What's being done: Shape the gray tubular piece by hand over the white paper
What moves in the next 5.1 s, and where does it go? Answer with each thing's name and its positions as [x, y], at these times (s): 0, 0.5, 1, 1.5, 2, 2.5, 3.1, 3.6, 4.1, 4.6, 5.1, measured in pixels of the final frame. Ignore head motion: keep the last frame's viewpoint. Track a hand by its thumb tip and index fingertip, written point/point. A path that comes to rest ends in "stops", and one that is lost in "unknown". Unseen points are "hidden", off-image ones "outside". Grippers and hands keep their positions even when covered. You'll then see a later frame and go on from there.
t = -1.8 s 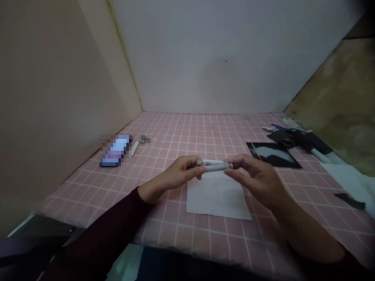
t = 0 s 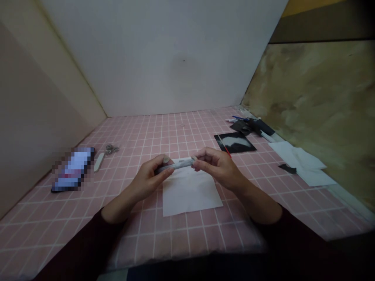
gray tubular piece: [178, 165] [178, 165] [178, 166] [183, 174] [183, 172] [181, 168] [182, 171] [178, 167] stops
left hand: [174, 168]/[171, 170] [175, 170]/[172, 171] [174, 169]/[171, 172] [178, 174]/[176, 174] [178, 172]/[174, 177] [174, 169]/[169, 181] [179, 173]/[175, 177] [178, 174]/[175, 173] [175, 169]/[169, 179] [173, 167]/[168, 179] [176, 171]/[174, 171]
right hand: [193, 163]/[193, 160] [194, 163]/[194, 160] [193, 166]/[194, 159] [185, 174]/[189, 169] [187, 174]/[190, 168] [190, 171]/[192, 165] [187, 174]/[190, 168] [185, 173]/[190, 167] [191, 168]/[194, 163] [193, 166]/[194, 158] [188, 171]/[193, 166]

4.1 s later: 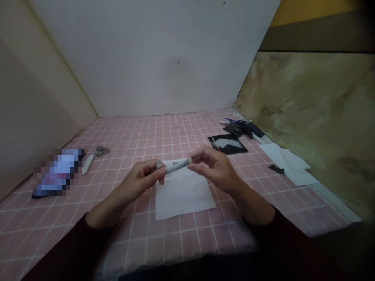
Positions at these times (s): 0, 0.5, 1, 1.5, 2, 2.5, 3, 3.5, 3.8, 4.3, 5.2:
gray tubular piece: [173, 168] [173, 168] [174, 170] [174, 168] [176, 169] [174, 168] [179, 173] [179, 177] [180, 178] [177, 174] [176, 171]
left hand: [169, 171]/[162, 182] [167, 169]/[161, 181] [169, 173]/[168, 173] [172, 173]/[167, 179] [170, 170]/[166, 183] [170, 172]/[169, 173] [177, 181]/[179, 183] [181, 183]/[182, 185] [182, 186]/[182, 185] [180, 181]/[180, 179] [179, 180]/[178, 178]
right hand: [185, 170]/[187, 164] [187, 168]/[188, 160] [181, 173]/[187, 167] [180, 174]/[185, 167] [182, 174]/[184, 165] [185, 171]/[186, 163] [185, 173]/[183, 164] [185, 169]/[186, 161] [185, 167]/[181, 159] [178, 170]/[181, 169] [178, 170]/[179, 169]

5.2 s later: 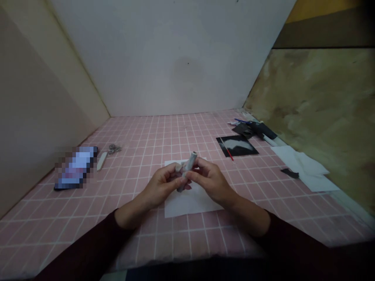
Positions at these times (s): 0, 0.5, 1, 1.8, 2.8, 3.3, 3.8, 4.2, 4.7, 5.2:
right hand: [189, 170]/[190, 169] [198, 159]/[197, 156] [198, 166]/[198, 159] [198, 163]/[198, 160] [192, 170]/[193, 167] [194, 166]/[194, 162] [194, 166]/[192, 161] [193, 167]/[191, 162] [194, 166]/[192, 161] [191, 171]/[189, 166]

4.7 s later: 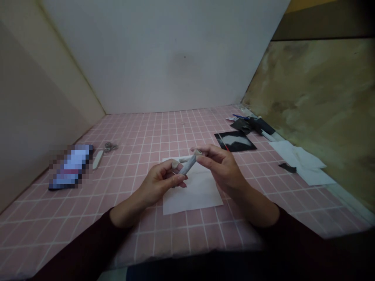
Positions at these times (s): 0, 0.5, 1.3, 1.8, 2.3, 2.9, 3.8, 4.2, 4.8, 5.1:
right hand: [190, 163]/[188, 158] [187, 167]/[185, 162] [195, 156]/[194, 151] [195, 156]/[193, 150] [195, 160]/[195, 154] [194, 161]/[192, 155] [193, 162]/[191, 156] [197, 154]/[195, 152] [199, 152]/[192, 149] [195, 160]/[192, 152]

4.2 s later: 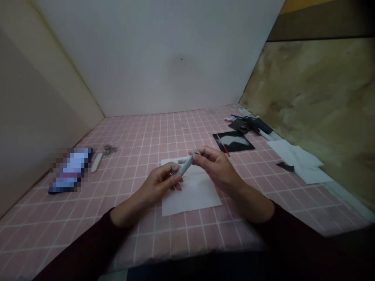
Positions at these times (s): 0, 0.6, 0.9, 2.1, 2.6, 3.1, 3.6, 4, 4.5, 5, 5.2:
right hand: [195, 155]/[193, 153] [197, 153]/[191, 150] [193, 161]/[190, 153] [187, 167]/[186, 164] [191, 159]/[190, 155] [188, 165]/[186, 163] [192, 159]/[189, 155] [188, 164]/[187, 160] [190, 161]/[188, 157] [189, 163]/[187, 160] [191, 161]/[188, 157]

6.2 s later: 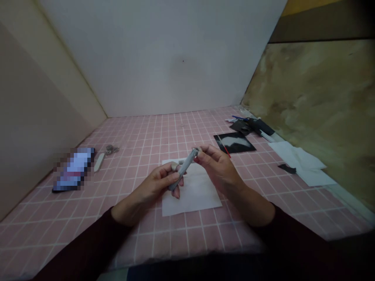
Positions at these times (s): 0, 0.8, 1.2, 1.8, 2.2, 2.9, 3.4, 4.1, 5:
right hand: [196, 152]/[194, 151] [193, 163]/[192, 160] [191, 164]/[189, 161] [191, 161]/[190, 157] [192, 159]/[191, 156] [196, 155]/[194, 153] [193, 167]/[193, 164] [194, 161]/[192, 162] [192, 161]/[191, 161]

